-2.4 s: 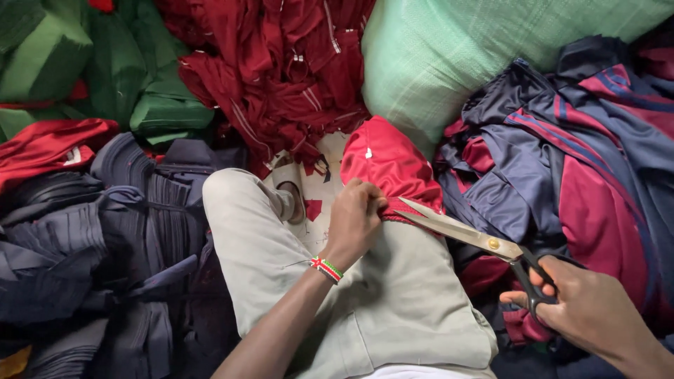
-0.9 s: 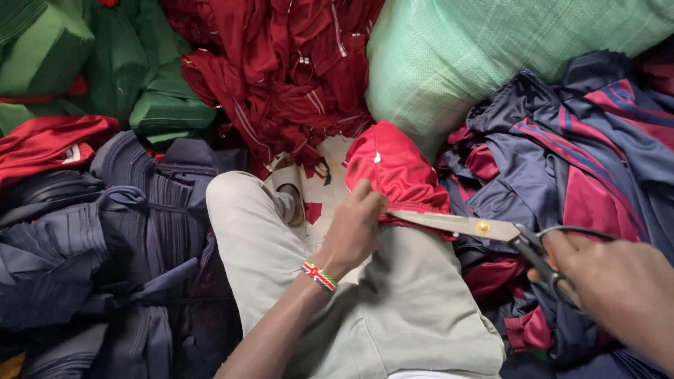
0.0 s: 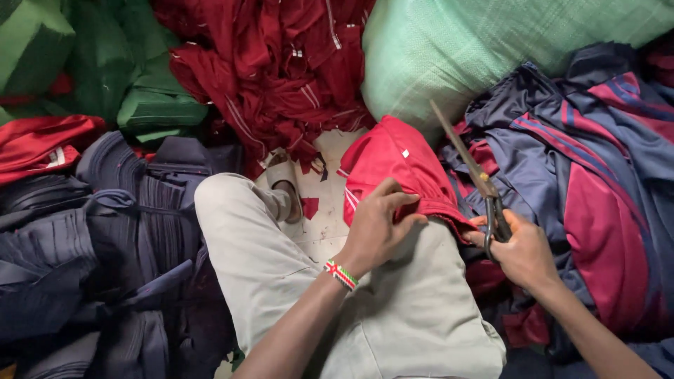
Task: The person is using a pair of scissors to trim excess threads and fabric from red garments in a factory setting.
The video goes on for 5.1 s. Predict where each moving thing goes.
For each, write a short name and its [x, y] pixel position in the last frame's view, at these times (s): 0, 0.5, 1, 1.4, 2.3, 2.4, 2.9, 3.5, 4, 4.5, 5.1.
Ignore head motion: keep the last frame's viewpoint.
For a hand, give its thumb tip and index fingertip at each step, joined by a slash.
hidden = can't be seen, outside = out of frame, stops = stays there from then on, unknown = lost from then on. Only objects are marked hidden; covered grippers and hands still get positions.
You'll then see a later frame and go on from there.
large black-handled scissors: [483, 179] [484, 214] [494, 224] [493, 224] [512, 217] [513, 220] [493, 215] [471, 213] [513, 213] [525, 222] [505, 222]
red track pants with white stripes: [400, 174] [400, 168] [398, 167] [398, 167] [394, 167] [393, 166] [389, 166] [387, 171] [391, 180] [388, 171] [391, 166]
left hand: [421, 220]/[417, 202] [396, 203]/[397, 208] [387, 200]/[388, 204] [386, 198]/[388, 201] [388, 214]/[399, 200] [388, 210]/[395, 205] [378, 207]/[380, 199] [369, 217]/[374, 203] [363, 211]/[369, 202] [406, 204]/[395, 203] [385, 203]/[390, 203]
right hand: [472, 239]/[479, 228] [492, 276]/[513, 270] [520, 289]/[553, 267] [525, 290]/[556, 266] [544, 284]/[584, 265] [546, 283]/[586, 266] [529, 277]/[572, 253] [533, 258]/[553, 233] [543, 280]/[580, 260] [552, 288]/[586, 274] [537, 289]/[576, 269]

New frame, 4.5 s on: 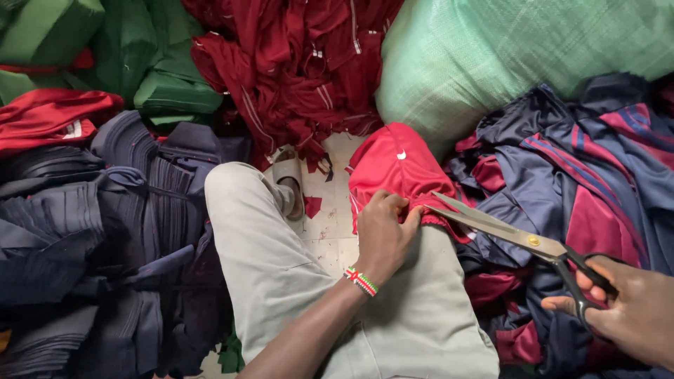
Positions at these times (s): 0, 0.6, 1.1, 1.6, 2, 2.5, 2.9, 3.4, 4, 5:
large black-handled scissors: [532, 242] [513, 239] [489, 216] [454, 177] [482, 190] [508, 237] [491, 235] [452, 227] [451, 215] [529, 225]
left hand: [419, 209]/[407, 207] [398, 205]/[403, 206] [369, 210]/[373, 199] [380, 233]/[380, 223] [400, 222]/[403, 211] [398, 216]/[396, 212] [396, 217]/[395, 206] [392, 215]/[390, 212] [377, 212]/[375, 204] [409, 207]/[417, 199]
right hand: [553, 309]/[588, 299] [538, 309]/[579, 293] [541, 271]/[552, 264] [462, 233]/[473, 226] [480, 248]/[490, 235] [531, 304]/[568, 283] [540, 294]/[559, 271] [503, 273]/[514, 255] [490, 259]/[510, 244] [550, 282]/[585, 274]

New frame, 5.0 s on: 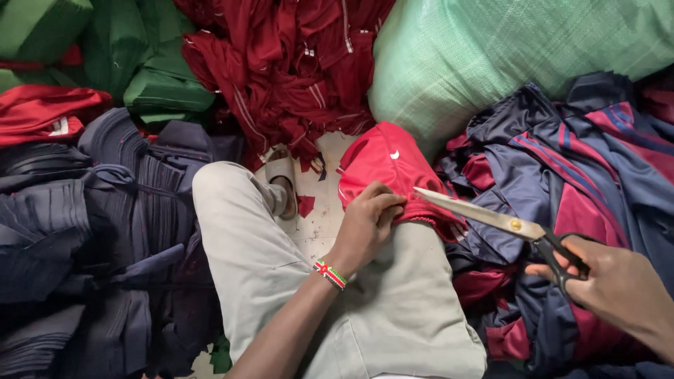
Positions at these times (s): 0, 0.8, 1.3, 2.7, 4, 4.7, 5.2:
large black-handled scissors: [515, 224] [495, 230] [439, 203] [344, 109] [304, 115] [291, 180] [292, 182]
red track pants with white stripes: [395, 174] [390, 172] [395, 196] [383, 238] [371, 229] [376, 200] [380, 200]
left hand: [396, 209]/[404, 201] [381, 212]/[387, 200] [372, 254]/[379, 240] [272, 201]/[267, 195] [284, 155]/[284, 150] [242, 133]/[246, 134] [245, 134]/[248, 133]
right hand: [537, 281]/[570, 273] [554, 283]/[554, 264] [476, 254]/[469, 246] [337, 162]/[354, 162] [302, 174]/[318, 166] [315, 192]/[321, 218] [320, 190]/[327, 216]

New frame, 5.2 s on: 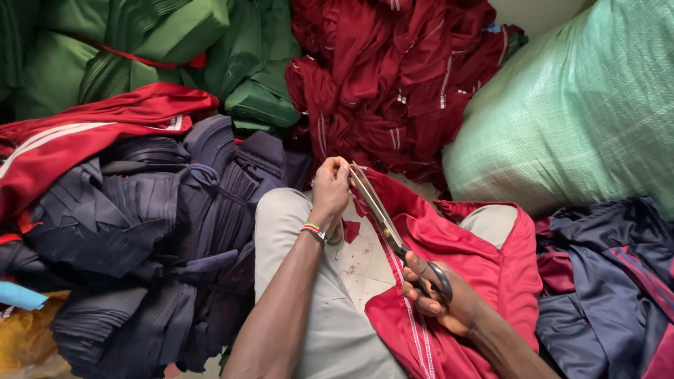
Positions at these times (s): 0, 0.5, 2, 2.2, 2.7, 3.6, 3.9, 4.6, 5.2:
large black-handled scissors: [389, 233] [402, 222] [477, 139] [493, 135] [427, 201] [403, 241] [405, 241] [480, 238] outside
red track pants with white stripes: [465, 274] [467, 274] [467, 290] [455, 292] [482, 290] [480, 297] [480, 296] [465, 338] [462, 297]
left hand: [347, 167]/[350, 168] [357, 168]/[361, 169] [432, 198]/[427, 181] [410, 197]/[406, 183] [382, 166]/[380, 157] [381, 158]/[382, 159] [383, 162]/[384, 162] outside [397, 242]/[407, 231]
right hand: [417, 252]/[414, 278] [418, 248]/[412, 271] [453, 189]/[460, 188] [445, 178]/[464, 185] [408, 249]/[412, 254] [410, 269]/[408, 294] [401, 265]/[398, 282] [464, 314]/[475, 311] outside

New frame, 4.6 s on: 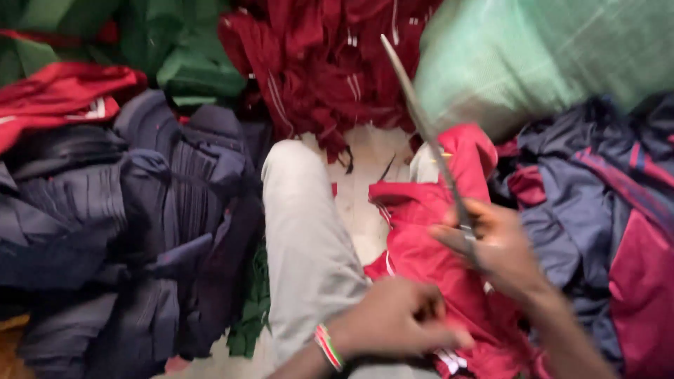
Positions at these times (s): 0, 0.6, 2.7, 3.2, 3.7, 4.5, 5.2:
large black-handled scissors: [442, 160] [423, 332] [380, 328] [380, 328] [380, 341] [431, 315] [403, 300]
red track pants with white stripes: [442, 258] [430, 216] [384, 186] [401, 189] [366, 214] [366, 211] [361, 207]
left hand: [444, 325]/[428, 313] [357, 181]/[364, 167] [221, 164]/[225, 165] [251, 194]/[264, 197] [318, 250]/[334, 241] [297, 243]/[302, 248] [282, 250]/[279, 240]
right hand: [438, 236]/[448, 231] [509, 366]/[481, 343] [622, 101]/[570, 69] [564, 181]/[582, 139] [486, 377]/[434, 336] outside/[504, 352] [466, 367]/[466, 356]

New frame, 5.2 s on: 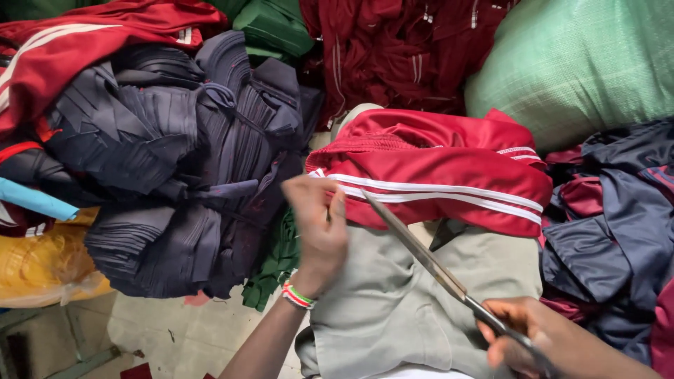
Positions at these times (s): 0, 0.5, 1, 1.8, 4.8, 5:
large black-handled scissors: [447, 277] [435, 308] stops
red track pants with white stripes: [432, 172] [440, 176] [549, 9] [485, 108] [433, 172] [427, 169]
left hand: [341, 199]/[341, 187] [324, 140]/[337, 147] [463, 25]/[467, 14] [335, 54]/[343, 40] [304, 135]/[281, 114] [413, 172]/[394, 83]
right hand: [494, 359]/[495, 348] [525, 344]/[509, 296] outside [605, 115]/[587, 119] [537, 243]/[582, 147] [461, 155]/[458, 128]

